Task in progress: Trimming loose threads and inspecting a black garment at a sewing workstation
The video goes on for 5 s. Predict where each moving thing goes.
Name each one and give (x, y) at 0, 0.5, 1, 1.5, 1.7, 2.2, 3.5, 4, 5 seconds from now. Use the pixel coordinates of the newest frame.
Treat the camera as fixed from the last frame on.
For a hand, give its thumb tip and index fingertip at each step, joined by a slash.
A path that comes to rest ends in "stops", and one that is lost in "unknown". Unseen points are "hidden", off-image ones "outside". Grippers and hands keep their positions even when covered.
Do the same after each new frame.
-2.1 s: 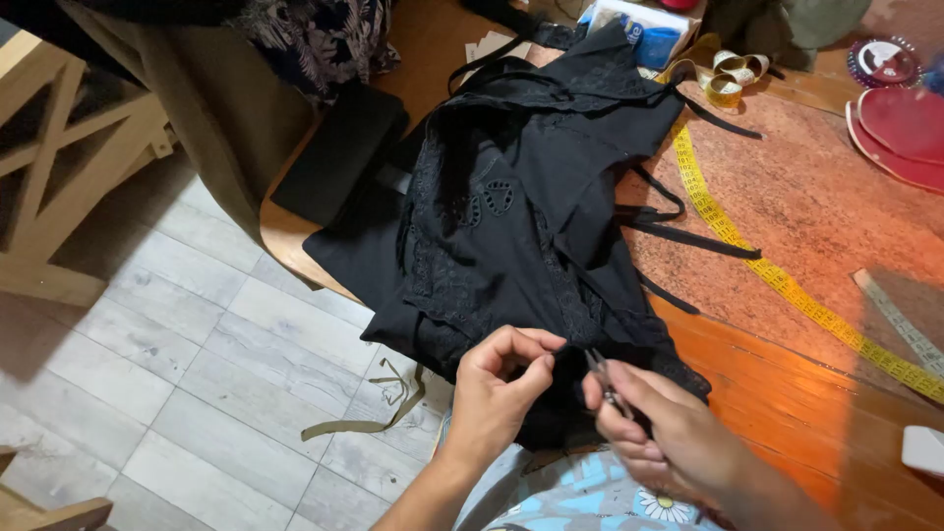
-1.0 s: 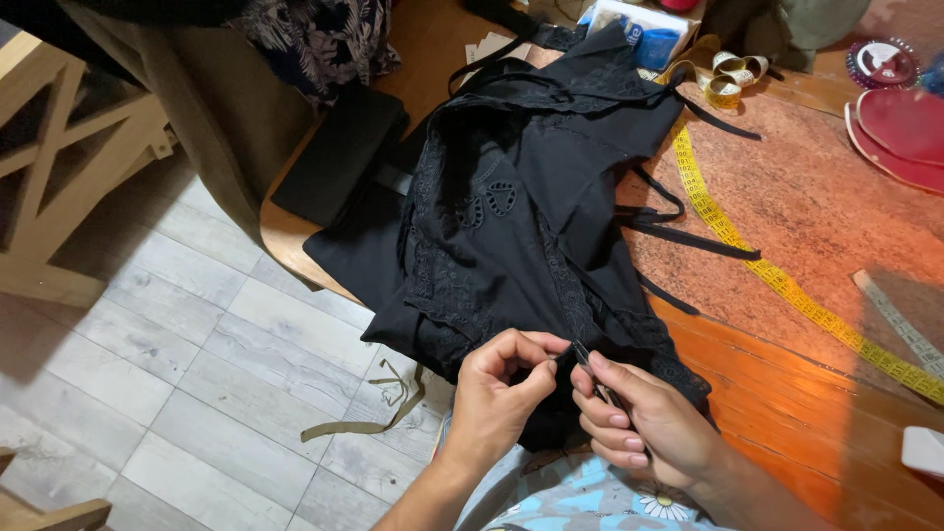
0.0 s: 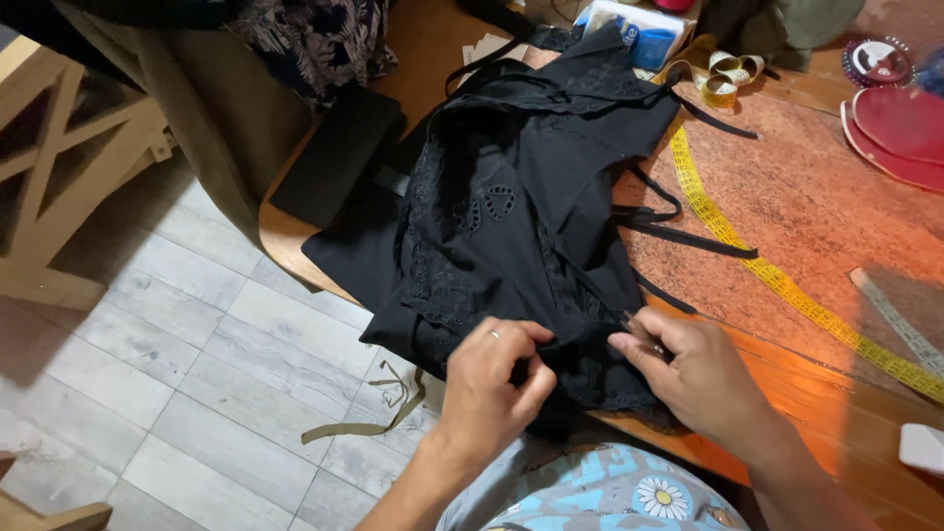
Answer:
small metal thread snips: (645, 336) (602, 390) (598, 382) (597, 379) (597, 379) (640, 342) (594, 380) (593, 377) (632, 354)
left hand: (539, 361)/(526, 367) (540, 363)/(527, 372) (542, 368)/(530, 373) (548, 373)/(534, 381) (548, 372)/(533, 384) (579, 369)/(536, 351) (556, 356)/(563, 342) (556, 360)/(563, 342) (559, 334)/(553, 342)
right hand: (614, 343)/(661, 361) (601, 364)/(584, 408) (594, 354)/(579, 395) (588, 351)/(583, 388) (586, 351)/(587, 388) (603, 355)/(612, 315) (592, 353)/(572, 389) (588, 349)/(572, 381) (606, 359)/(642, 369)

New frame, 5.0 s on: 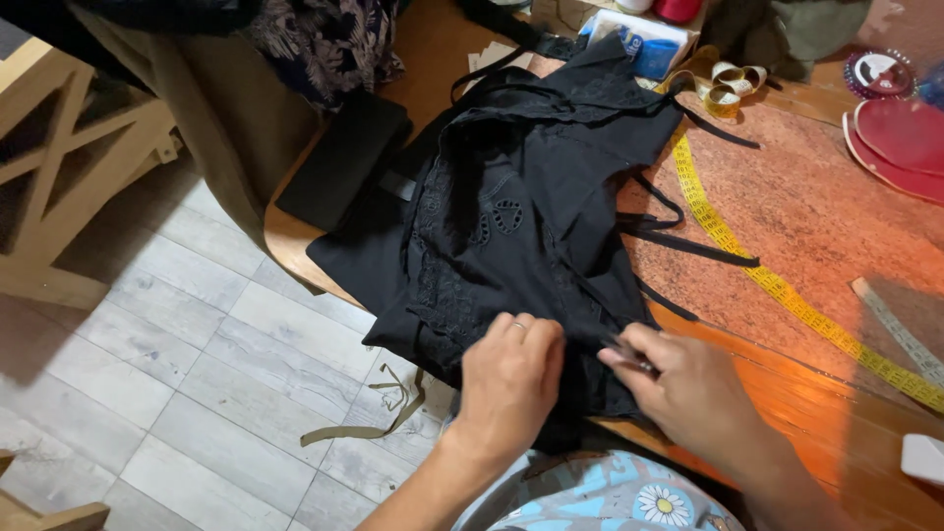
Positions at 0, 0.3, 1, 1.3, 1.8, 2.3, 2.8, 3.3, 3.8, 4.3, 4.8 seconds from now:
small metal thread snips: (631, 357) (669, 353) (590, 379) (590, 377) (590, 375) (592, 375) (628, 360) (681, 347) (589, 376) stops
left hand: (559, 335)/(553, 344) (547, 354)/(556, 343) (547, 347)/(562, 343) (549, 348)/(563, 344) (550, 349)/(564, 345) (549, 351)/(565, 346) (567, 345)/(549, 353) (549, 356)/(540, 364) (543, 355)/(533, 367) stops
right hand: (606, 362)/(642, 372) (633, 362)/(657, 370) (586, 351)/(568, 386) (585, 348)/(567, 379) (580, 348)/(570, 378) (579, 348)/(578, 378) (600, 369)/(637, 377) (655, 349)/(658, 340) (581, 350)/(564, 378) (578, 345)/(560, 374) (574, 344)/(560, 372)

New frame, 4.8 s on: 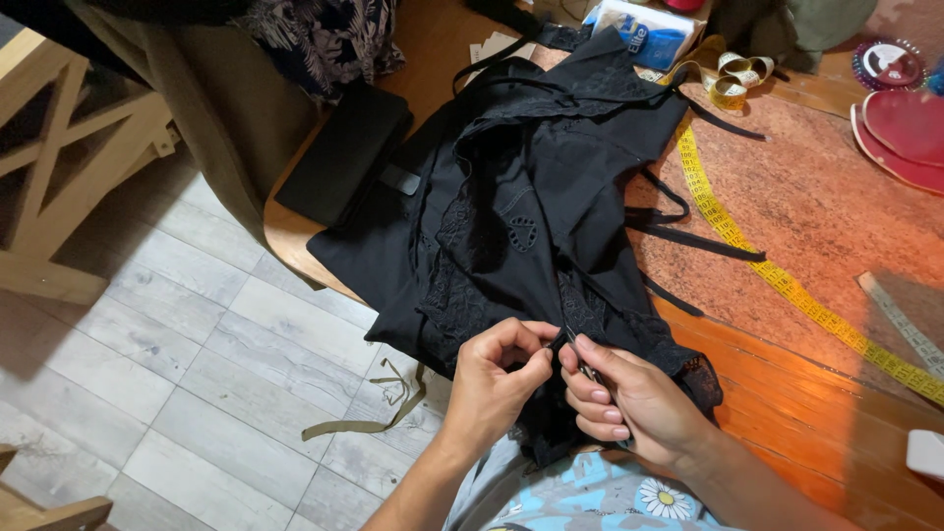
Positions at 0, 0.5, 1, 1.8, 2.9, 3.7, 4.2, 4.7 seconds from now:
small metal thread snips: (592, 369) (590, 368) (598, 371) (593, 369) (627, 354) (623, 393) (607, 381) (606, 381)
left hand: (549, 355)/(538, 365) (548, 356)/(538, 365) (546, 358)/(539, 365) (545, 360)/(540, 368) (539, 352)/(530, 357) (535, 374)/(520, 373) stops
right hand: (578, 340)/(564, 368) (577, 342)/(568, 368) (591, 340)/(572, 371) (585, 339)/(567, 369) (583, 370)/(624, 376) (621, 366)/(596, 406) (600, 351)/(588, 390) (598, 352)/(588, 387)

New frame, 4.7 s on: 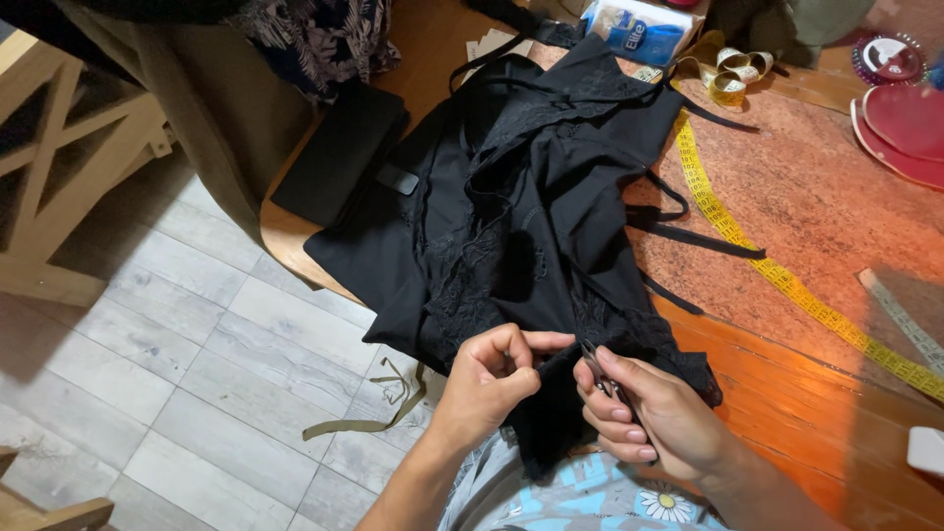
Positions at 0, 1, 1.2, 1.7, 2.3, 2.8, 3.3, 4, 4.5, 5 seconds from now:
small metal thread snips: (606, 381) (667, 383) (670, 346) (680, 344) (666, 383) (599, 403) (600, 396) stops
left hand: (536, 377)/(522, 378) (539, 375)/(522, 371) (591, 380)/(566, 338) (540, 337)/(539, 328) (562, 367)/(562, 340) (566, 362)/(558, 352) (567, 363)/(562, 354) stops
right hand: (598, 351)/(587, 387) (653, 361)/(639, 376) (616, 365)/(639, 330) (633, 345)/(635, 334) (631, 397)/(644, 381) (590, 372)/(579, 412) (591, 366)/(582, 403) (591, 363)/(584, 402) (589, 361)/(584, 398) (584, 363)/(592, 401)

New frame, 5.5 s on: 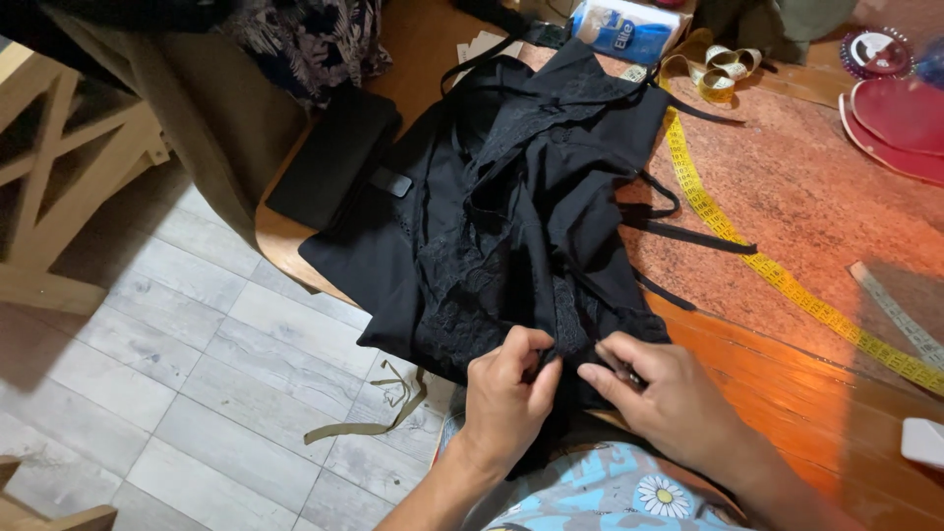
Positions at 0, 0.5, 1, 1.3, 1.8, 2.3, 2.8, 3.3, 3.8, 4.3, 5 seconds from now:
small metal thread snips: (621, 369) (673, 346) (592, 380) (595, 379) (595, 378) (643, 344) (670, 342) (597, 381) (595, 379) stops
left hand: (555, 357)/(546, 348) (558, 350)/(556, 347) (557, 354)/(558, 342) (555, 357)/(560, 345) (561, 354)/(561, 347) (551, 347)/(546, 329) (555, 354)/(558, 340) stops
right hand: (583, 374)/(625, 384) (629, 346)/(631, 328) (589, 353)/(573, 390) (589, 350)/(577, 386) (579, 349)/(580, 382) (591, 354)/(596, 317) (631, 339)/(631, 325) (589, 353)/(575, 393) (587, 352)/(573, 392) (587, 349)/(572, 386) (586, 345)/(573, 378)

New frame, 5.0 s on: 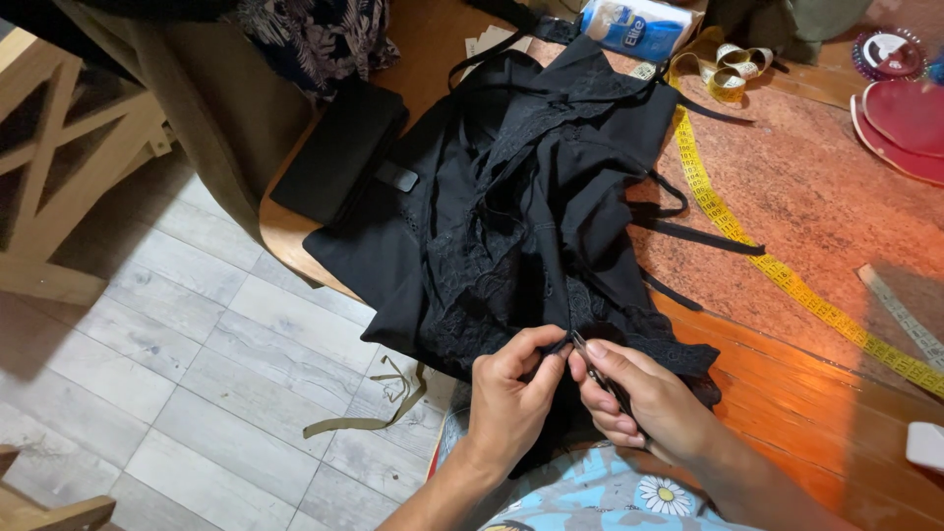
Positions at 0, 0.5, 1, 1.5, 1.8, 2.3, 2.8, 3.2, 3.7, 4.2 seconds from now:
small metal thread snips: (597, 373) (598, 370) (613, 363) (650, 332) (644, 348) (602, 374) (598, 368) stops
left hand: (560, 352)/(565, 339) (560, 352)/(565, 339) (565, 351)/(566, 341) (536, 319)/(542, 323) (534, 350)/(531, 350) (558, 332)/(558, 314) (561, 337)/(562, 323) stops
right hand: (590, 344)/(576, 377) (584, 343)/(584, 379) (600, 338)/(602, 375) (610, 330)/(629, 345) (614, 361)/(632, 362) (599, 352)/(577, 387) (592, 339)/(571, 373) stops

